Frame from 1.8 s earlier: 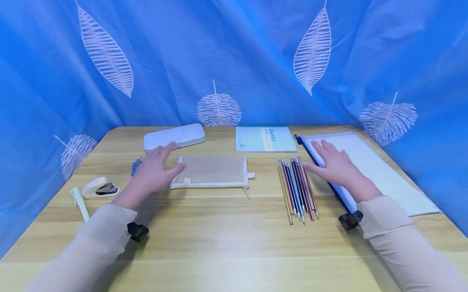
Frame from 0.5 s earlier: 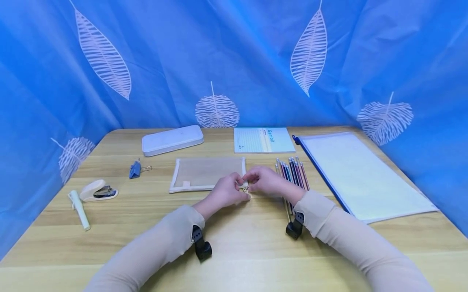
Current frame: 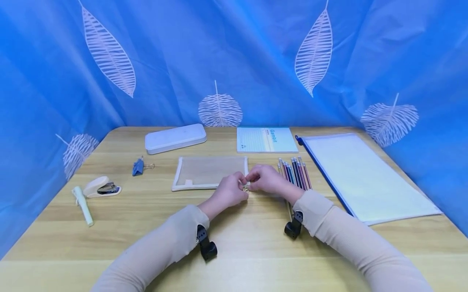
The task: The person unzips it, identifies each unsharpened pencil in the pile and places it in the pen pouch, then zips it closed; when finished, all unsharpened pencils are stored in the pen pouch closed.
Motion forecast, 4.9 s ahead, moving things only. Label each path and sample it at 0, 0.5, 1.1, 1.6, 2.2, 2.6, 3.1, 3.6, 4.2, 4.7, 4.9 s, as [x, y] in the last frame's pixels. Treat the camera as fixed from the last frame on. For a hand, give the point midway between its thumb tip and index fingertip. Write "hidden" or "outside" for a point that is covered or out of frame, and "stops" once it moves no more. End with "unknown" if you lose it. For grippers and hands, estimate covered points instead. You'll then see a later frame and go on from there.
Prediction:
translucent mesh zipper pen pouch: [211, 172] [210, 173] [211, 172] [213, 173] [215, 176] [217, 175] stops
left hand: [245, 193] [241, 190] [214, 192] [177, 196] [184, 181] [207, 190] [205, 187] [202, 173] stops
right hand: [246, 186] [247, 186] [247, 186] [251, 185] [254, 185] [254, 185] [254, 184] [293, 168] [307, 179] stops

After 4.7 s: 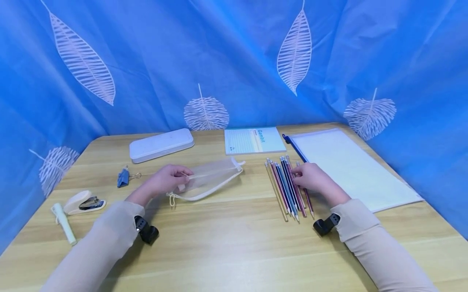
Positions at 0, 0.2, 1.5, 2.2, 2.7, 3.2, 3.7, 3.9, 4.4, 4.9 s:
translucent mesh zipper pen pouch: [207, 179] [209, 179] [219, 180] [224, 177] [224, 178] [224, 180] stops
gold unsharpened pencil: [298, 185] [295, 180] [252, 169] [229, 180] [232, 176] [228, 175] stops
pink unsharpened pencil: [296, 190] [296, 190] [296, 190] [296, 190] [296, 190] [296, 190] [293, 189] [294, 191] [291, 178] [260, 180]
left hand: [190, 179] [191, 180] [205, 182] [208, 177] [210, 179] [211, 178] [211, 180] stops
right hand: [294, 176] [293, 177] [250, 171] [223, 181] [223, 185] [278, 174] [289, 181] [291, 181] [291, 170] [265, 172]

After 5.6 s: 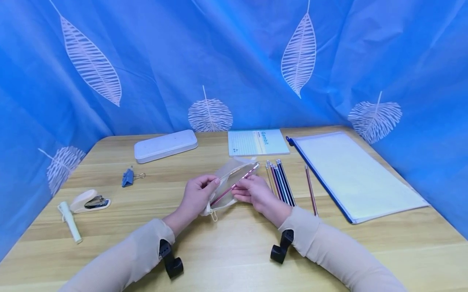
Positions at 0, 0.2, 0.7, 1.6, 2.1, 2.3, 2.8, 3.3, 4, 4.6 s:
pink unsharpened pencil: [235, 185] [233, 183] [228, 181] [226, 179] [226, 179] [226, 179] [226, 179] [226, 179] [228, 179] hidden
black unsharpened pencil: [287, 184] [287, 184] [287, 184] [287, 184] [292, 188] [295, 188] [296, 184] [273, 177] [236, 184] [227, 183]
right hand: [236, 183] [230, 184] [249, 179] [291, 183] [291, 181] [293, 179] [296, 177] [275, 176] [237, 184] [229, 185]

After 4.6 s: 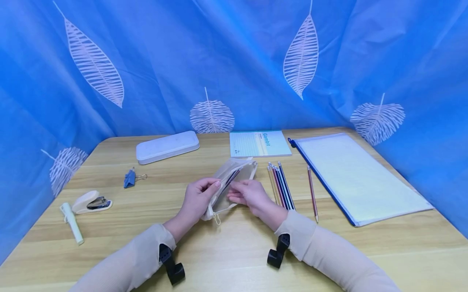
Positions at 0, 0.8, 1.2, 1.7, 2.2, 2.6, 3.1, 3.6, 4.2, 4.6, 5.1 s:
gold unsharpened pencil: [277, 188] [277, 188] [277, 188] [277, 191] [277, 190] [280, 188] [278, 175] [254, 177] [238, 181] [231, 181] hidden
right hand: [230, 186] [274, 179] [275, 181] [275, 181] [275, 181] [278, 179] [279, 169] [253, 172] [232, 185] [227, 190] [252, 184]

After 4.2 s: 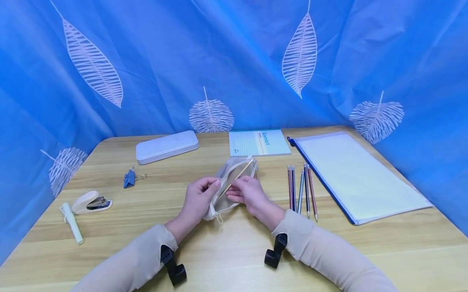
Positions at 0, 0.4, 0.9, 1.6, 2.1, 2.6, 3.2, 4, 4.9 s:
gold unsharpened pencil: [265, 199] [265, 199] [265, 199] [260, 199] [264, 195] [265, 193] [248, 179] [230, 182] hidden
left hand: [220, 183] [221, 184] [218, 184] [213, 184] [213, 184] [213, 184] [215, 184] [220, 183] [219, 172]
right hand: [231, 184] [226, 189] [251, 183] [256, 186] [260, 185] [265, 182] [251, 176] [231, 185] [218, 205]

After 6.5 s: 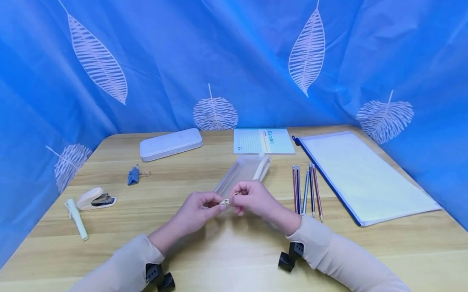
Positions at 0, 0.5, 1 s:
translucent mesh zipper pen pouch: [241, 177] [238, 181] [224, 182]
left hand: [225, 209] [217, 212] [184, 202]
right hand: [230, 201] [248, 196] [267, 184]

